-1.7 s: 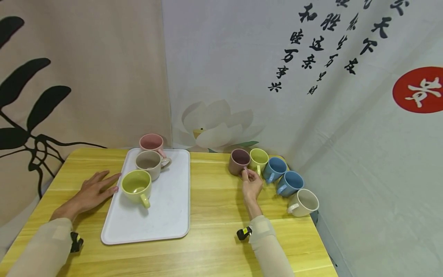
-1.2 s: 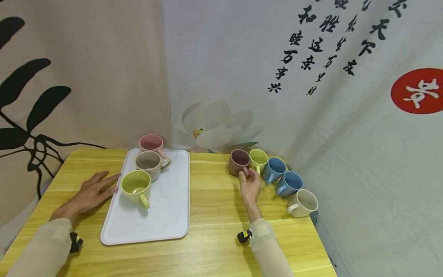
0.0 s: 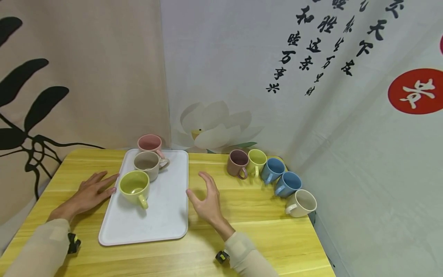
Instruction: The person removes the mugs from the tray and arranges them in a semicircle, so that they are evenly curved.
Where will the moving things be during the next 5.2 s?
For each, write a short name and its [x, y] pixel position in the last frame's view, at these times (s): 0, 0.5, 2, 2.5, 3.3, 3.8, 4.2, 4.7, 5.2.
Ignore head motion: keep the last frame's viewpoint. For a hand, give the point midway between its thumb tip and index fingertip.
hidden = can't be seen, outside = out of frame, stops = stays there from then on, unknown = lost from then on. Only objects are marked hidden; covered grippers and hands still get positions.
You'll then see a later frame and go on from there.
yellow-green mug: [135, 187] [135, 187] [135, 187] [135, 187] [136, 188] [141, 190] [154, 186] [174, 182] [192, 178]
right hand: [189, 180] [165, 191] [138, 202] [137, 201] [142, 199] [149, 200] [163, 197] [182, 192] [200, 189]

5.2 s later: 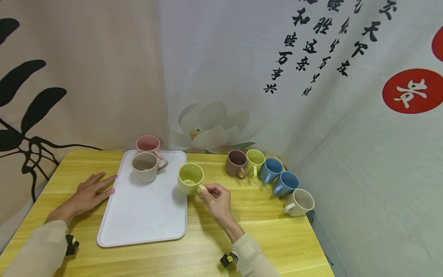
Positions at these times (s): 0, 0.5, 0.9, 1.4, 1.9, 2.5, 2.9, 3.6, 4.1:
yellow-green mug: [191, 178] [205, 175] [212, 174] [216, 173] [220, 173] stops
right hand: [198, 189] [211, 186] [218, 183] [223, 181] [226, 180] stops

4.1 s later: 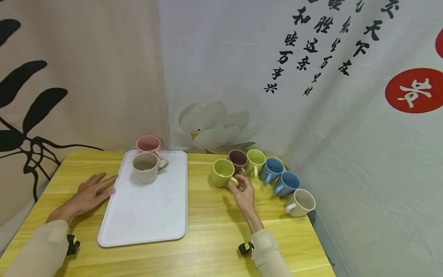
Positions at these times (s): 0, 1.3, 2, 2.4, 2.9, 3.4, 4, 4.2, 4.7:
right hand: [228, 179] [190, 168] [166, 167] [161, 164] [158, 164] [157, 166] [156, 170] stops

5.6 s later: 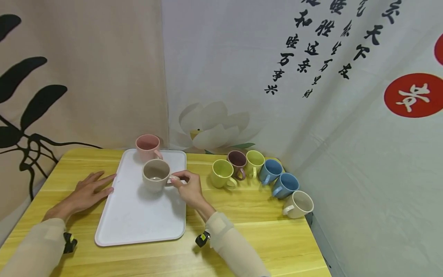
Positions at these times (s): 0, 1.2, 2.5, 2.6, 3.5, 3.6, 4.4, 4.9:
grey-beige mug: [156, 175] [187, 184] [214, 192] [215, 192] stops
right hand: [167, 178] [197, 188] [223, 194] [224, 194] [227, 194] [226, 194] [227, 193] [230, 191]

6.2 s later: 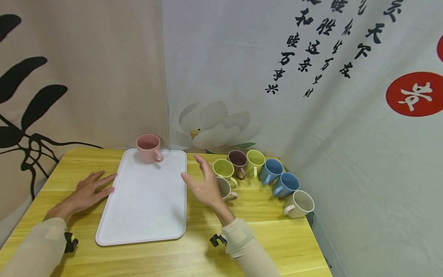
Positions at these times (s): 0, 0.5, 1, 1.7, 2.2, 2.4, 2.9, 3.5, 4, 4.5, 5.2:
pink mug: [149, 148] [149, 148] [149, 148] [148, 148] [153, 154] [154, 156] [155, 162] [155, 173] [170, 191] [195, 204] [215, 216]
right hand: [184, 164] [159, 160] [157, 156] [152, 157] [156, 160] [157, 161] [160, 166] [164, 178] [182, 195] [207, 207] [225, 215]

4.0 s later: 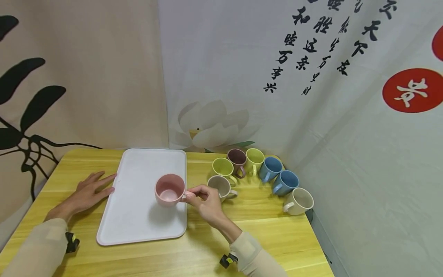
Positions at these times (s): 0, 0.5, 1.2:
pink mug: [170, 190] [196, 203] [215, 214]
right hand: [182, 194] [207, 205] [225, 213]

